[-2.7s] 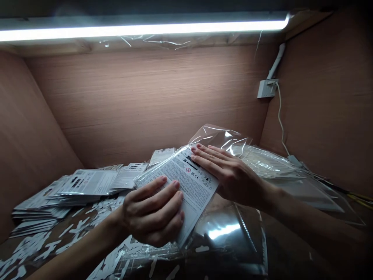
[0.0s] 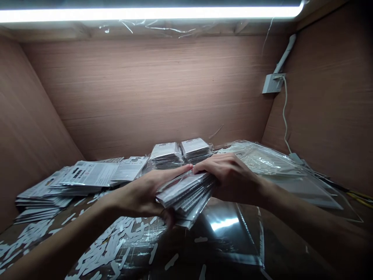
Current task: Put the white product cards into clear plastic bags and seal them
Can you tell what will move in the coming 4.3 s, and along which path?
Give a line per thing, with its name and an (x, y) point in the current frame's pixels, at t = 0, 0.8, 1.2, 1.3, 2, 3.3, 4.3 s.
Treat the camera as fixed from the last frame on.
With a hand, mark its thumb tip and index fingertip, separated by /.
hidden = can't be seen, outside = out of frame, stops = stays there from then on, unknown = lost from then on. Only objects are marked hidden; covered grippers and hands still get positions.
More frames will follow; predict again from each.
stack of white product cards: (184, 194) (184, 194) (186, 197) (187, 198) (190, 210) (197, 197) (195, 194)
clear plastic bag: (185, 201) (184, 197) (185, 201) (183, 203) (186, 215) (185, 208) (185, 206)
left hand: (174, 226)/(193, 165) (172, 221)/(191, 184) (172, 230)/(191, 181) (161, 221)/(189, 183) (182, 233)/(198, 190) (188, 206)/(195, 202) (194, 210)/(194, 198)
right hand: (202, 183)/(194, 176) (199, 196)/(192, 187) (199, 201)/(192, 188) (200, 199)/(193, 188) (191, 214)/(189, 202) (197, 210)/(191, 185) (191, 207)/(188, 187)

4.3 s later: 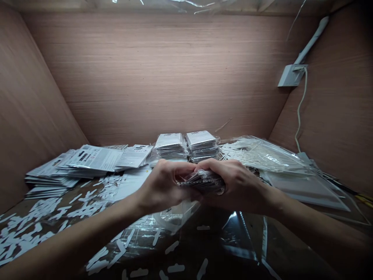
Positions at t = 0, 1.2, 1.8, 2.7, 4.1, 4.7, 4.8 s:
stack of white product cards: (203, 182) (205, 188) (204, 183) (203, 178) (195, 182) (196, 188) (196, 188)
clear plastic bag: (192, 193) (191, 198) (190, 190) (189, 183) (190, 199) (190, 196) (189, 195)
left hand: (202, 198)/(202, 187) (202, 200)/(197, 184) (198, 181)/(197, 181) (192, 194)/(197, 167) (161, 213)/(178, 209) (161, 223)/(165, 222) (161, 229)/(168, 227)
right hand: (199, 194)/(196, 175) (201, 199)/(196, 176) (202, 199)/(199, 162) (203, 197)/(198, 171) (220, 197)/(198, 191) (171, 218)/(168, 224) (170, 221)/(167, 225)

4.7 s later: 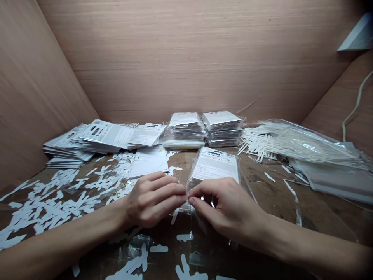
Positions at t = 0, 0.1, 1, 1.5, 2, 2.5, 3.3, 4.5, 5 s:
clear plastic bag: (213, 177) (212, 176) (211, 179) (213, 181) (214, 182) (214, 184) (215, 185) (219, 198) (218, 194)
left hand: (179, 202)/(185, 202) (180, 209)/(188, 208) (185, 220)/(178, 223) (185, 218)/(185, 220) (186, 221)/(187, 224) (189, 213)/(188, 212) (188, 219)/(192, 216) (189, 214)/(187, 219) (188, 216)/(200, 211)
right hand: (192, 199)/(188, 204) (190, 202)/(186, 205) (192, 211)/(192, 215) (191, 210)/(188, 214) (196, 212)/(198, 220) (195, 208)/(197, 217) (196, 213)/(200, 222) (248, 150)/(247, 157) (229, 219)/(224, 225)

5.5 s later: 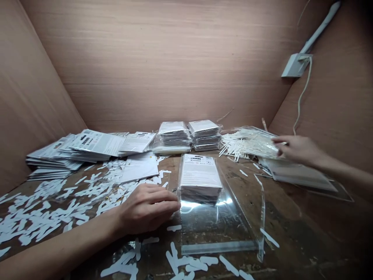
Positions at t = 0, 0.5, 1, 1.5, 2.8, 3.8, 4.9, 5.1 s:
stack of white product cards: (200, 175) (200, 175) (202, 178) (200, 176) (201, 150) (203, 154) (200, 177) (199, 177)
clear plastic bag: (201, 190) (200, 186) (203, 191) (201, 188) (202, 141) (205, 151) (202, 179) (201, 178)
left hand: (173, 209)/(181, 208) (187, 217)/(192, 211) (180, 227)/(176, 234) (182, 239)/(180, 247) (194, 146)/(183, 103) (192, 153)/(191, 149) (189, 177)/(184, 182) (187, 178)/(180, 186)
right hand: (270, 141)/(266, 138) (248, 155)/(241, 134) (238, 178)/(227, 171) (224, 200)/(206, 196) (216, 141)/(214, 133) (220, 150)/(221, 152) (220, 177)/(224, 177) (220, 178)/(225, 177)

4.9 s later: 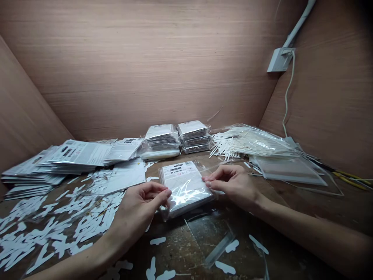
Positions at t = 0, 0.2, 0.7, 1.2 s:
left hand: (171, 189)/(169, 193) (171, 189)/(165, 198) (172, 198)/(164, 198) (168, 203)/(163, 202)
right hand: (205, 186)/(210, 185) (205, 186)/(212, 184) (205, 182)/(206, 179) (200, 191)/(206, 198)

